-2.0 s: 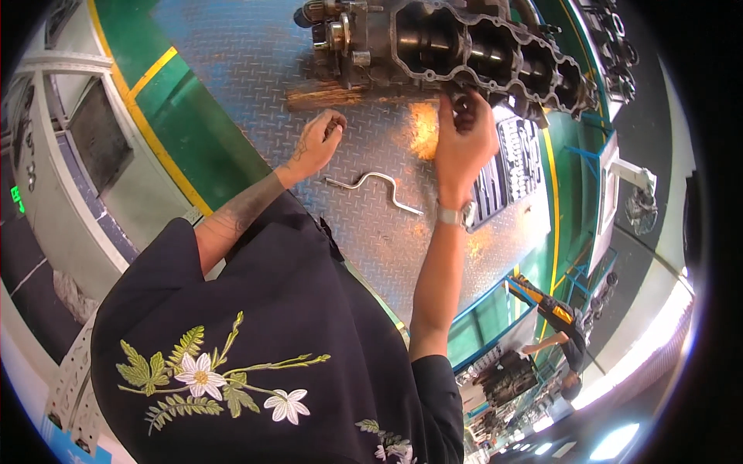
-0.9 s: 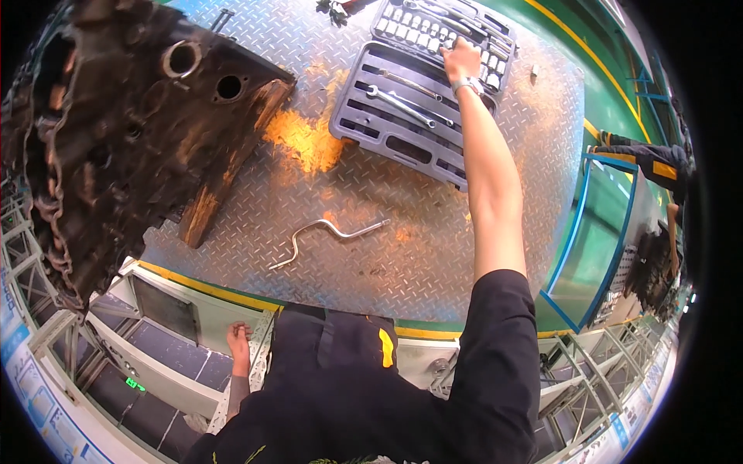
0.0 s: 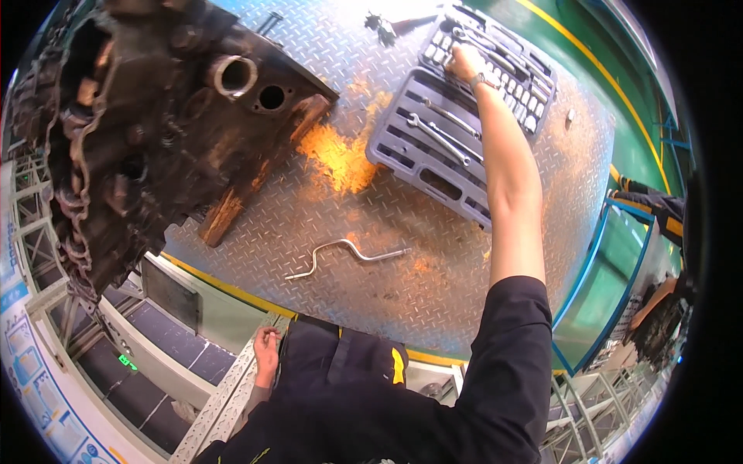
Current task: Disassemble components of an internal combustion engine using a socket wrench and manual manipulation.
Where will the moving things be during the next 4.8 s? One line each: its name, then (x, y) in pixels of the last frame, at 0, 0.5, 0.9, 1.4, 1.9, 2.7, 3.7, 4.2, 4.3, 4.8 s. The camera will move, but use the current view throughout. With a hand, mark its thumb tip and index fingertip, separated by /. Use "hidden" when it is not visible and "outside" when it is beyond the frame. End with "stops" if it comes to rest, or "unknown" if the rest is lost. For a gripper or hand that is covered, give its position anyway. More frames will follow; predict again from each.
chrome socket: (450, 56) (303, 281) (165, 327) (115, 274) (112, 274) (331, 292) (452, 58) hidden hidden hidden
chrome socket: hidden hidden hidden hidden hidden hidden hidden (461, 68) (460, 68) (333, 180)
left hand: (273, 332)/(276, 329) (290, 308)/(273, 285) (173, 342)/(150, 338) (122, 275)/(113, 276) (119, 280)/(111, 275) (317, 311)/(321, 306) (297, 270)/(301, 265) (295, 278)/(299, 276) (297, 276)/(302, 274) (329, 189)/(336, 184)
right hand: (446, 63)/(456, 58) (329, 255)/(324, 250) (176, 315)/(175, 313) (337, 315)/(335, 311) (357, 307)/(355, 304) (329, 302)/(338, 279) (445, 57)/(452, 59) (453, 72)/(463, 62) (457, 77)/(465, 65) (345, 193)/(343, 168)

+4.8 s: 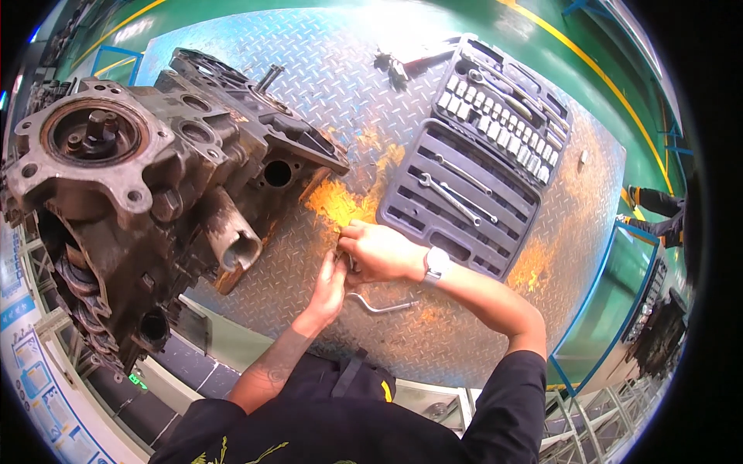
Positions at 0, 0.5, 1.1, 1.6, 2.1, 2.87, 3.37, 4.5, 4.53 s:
steel sliding T-handle wrench: (416, 51) (374, 169) (297, 372) (274, 398) (265, 391) (241, 391) (229, 389) (134, 373) (132, 389)
chrome socket: (342, 249) (284, 296) (276, 350) (245, 404) (222, 380) (158, 362) (147, 361) (141, 351) (139, 368)
left hand: (339, 258)/(345, 250) (299, 292)/(287, 291) (256, 341)/(282, 342) (223, 390)/(241, 402) (208, 366)/(217, 380) (153, 365)/(161, 372) (198, 399)/(217, 415) (126, 392)/(121, 379) (116, 392)/(112, 380)
right hand: (355, 266)/(353, 239) (372, 61)/(371, 58) (305, 382)/(304, 360) (250, 412)/(258, 398) (225, 385)/(229, 375) (160, 365)/(168, 359) (151, 364)/(164, 368) (128, 357)/(135, 369) (124, 357)/(129, 369)

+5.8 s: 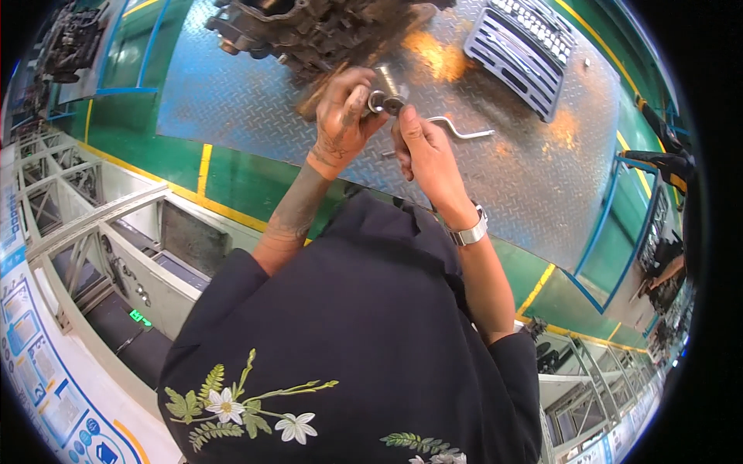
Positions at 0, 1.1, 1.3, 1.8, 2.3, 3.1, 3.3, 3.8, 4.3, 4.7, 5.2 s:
steel sliding T-handle wrench: (409, 145) (431, 168) (412, 164) (439, 201) (449, 210) (445, 216) (441, 218) (338, 127) (265, 117) (286, 119) (298, 100)
chrome socket: (376, 101) (408, 146) (398, 151) (436, 189) hidden hidden hidden (324, 71) (289, 39) hidden hidden
left hand: (388, 101)/(371, 85) (409, 159)/(409, 139) (402, 164)/(406, 143) (432, 196)/(446, 177) (421, 178)/(431, 157) (435, 160)/(424, 161) (430, 168)/(418, 160) (331, 66)/(319, 80) (279, 39)/(234, 35) (291, 27)/outside outside
right hand: (400, 107)/(399, 140) (424, 156)/(430, 170) (405, 164)/(417, 159) (436, 202)/(445, 194) (432, 193)/(433, 186) (427, 198)/(430, 199) (429, 204)/(431, 209) (336, 141)/(336, 134) (239, 101)/(235, 92) (264, 97)/(261, 105) (288, 98)/(287, 126)

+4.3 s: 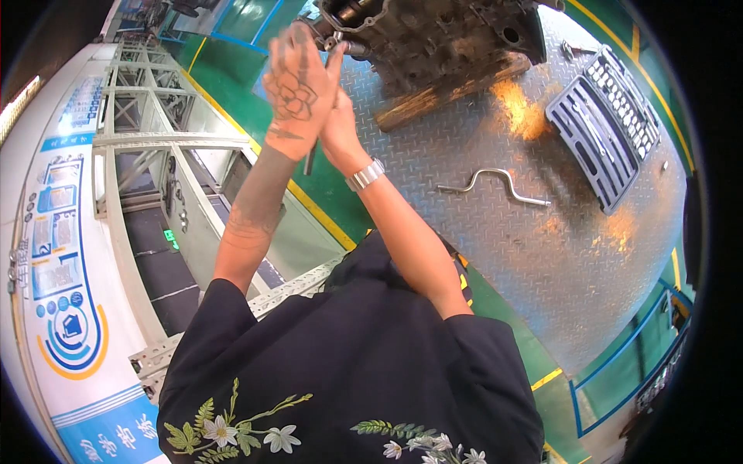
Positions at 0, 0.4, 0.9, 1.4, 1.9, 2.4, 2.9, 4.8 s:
steel sliding T-handle wrench: (322, 110) (336, 116) (350, 104) (384, 111) (402, 48) (535, 169) (476, 81) (575, 340)
chrome socket: (358, 51) hidden hidden hidden hidden (516, 129) (437, 23) hidden
left hand: (346, 49)/(310, 37) (361, 40)/outside (340, 7)/outside outside (307, 6)/(299, 5) (364, 60)/(349, 54) (383, 53)/(369, 51) (456, 196)/(442, 197)
right hand: (305, 91)/(307, 82) (326, 93)/(323, 99) (346, 100)/(340, 123) (400, 109)/(409, 145) (399, 49)/(431, 52) (534, 178)/(527, 205) (451, 87)/(439, 114) (610, 320)/(606, 318)

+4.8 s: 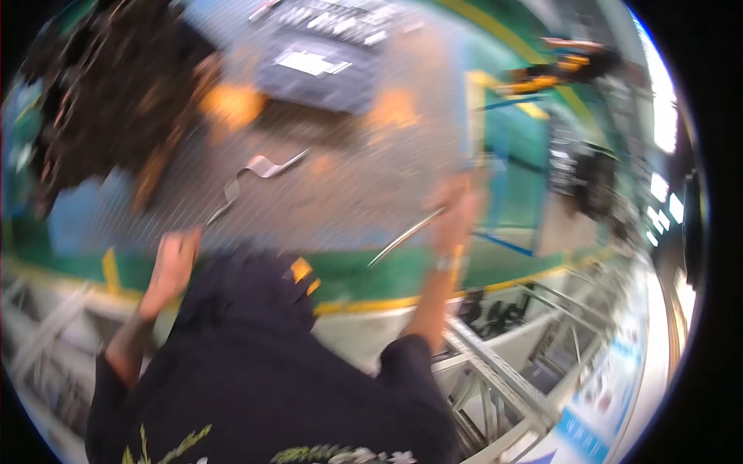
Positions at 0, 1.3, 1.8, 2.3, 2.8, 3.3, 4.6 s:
bent chrome speed handle: (253, 165) (284, 174) (254, 230) (229, 247) (240, 230) (245, 218) (209, 212)
steel sliding T-handle wrench: (420, 225) (342, 200) stops
chrome socket: hidden (207, 200) (200, 195) (211, 206) (234, 213) (232, 216) (78, 222)
left hand: (198, 234)/(194, 242) (235, 203)/(222, 188) (224, 197)/(210, 186) (226, 197)/(215, 203) (241, 211)/(235, 214) (236, 211)/(235, 212) (139, 174)/(134, 197)
right hand: (419, 190)/(417, 191) (290, 152)/(292, 175) (223, 207)/(239, 254) (209, 203)/(212, 243) (215, 197)/(210, 227) (203, 200)/(206, 224) (18, 265)/(19, 301)

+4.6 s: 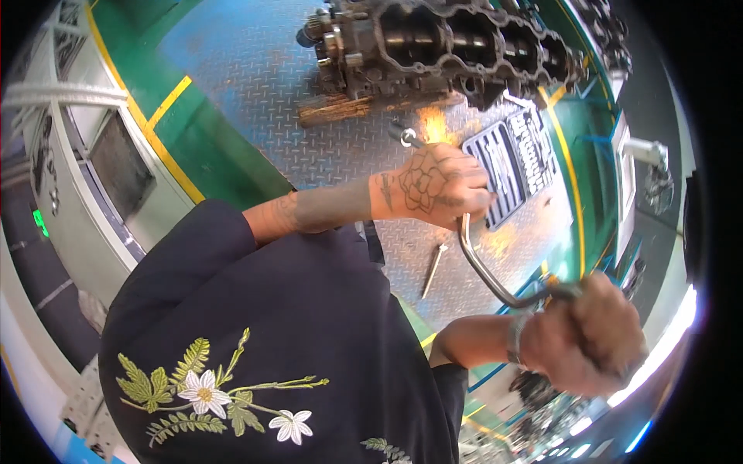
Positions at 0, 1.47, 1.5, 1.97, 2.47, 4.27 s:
bent chrome speed handle: (474, 258) outside (560, 10) (549, 72) (574, 106) hidden
left hand: (488, 201)/(462, 198) outside outside/(500, 2) (540, 98)/(516, 87) (541, 74)/(517, 82) (483, 50)/(468, 21)

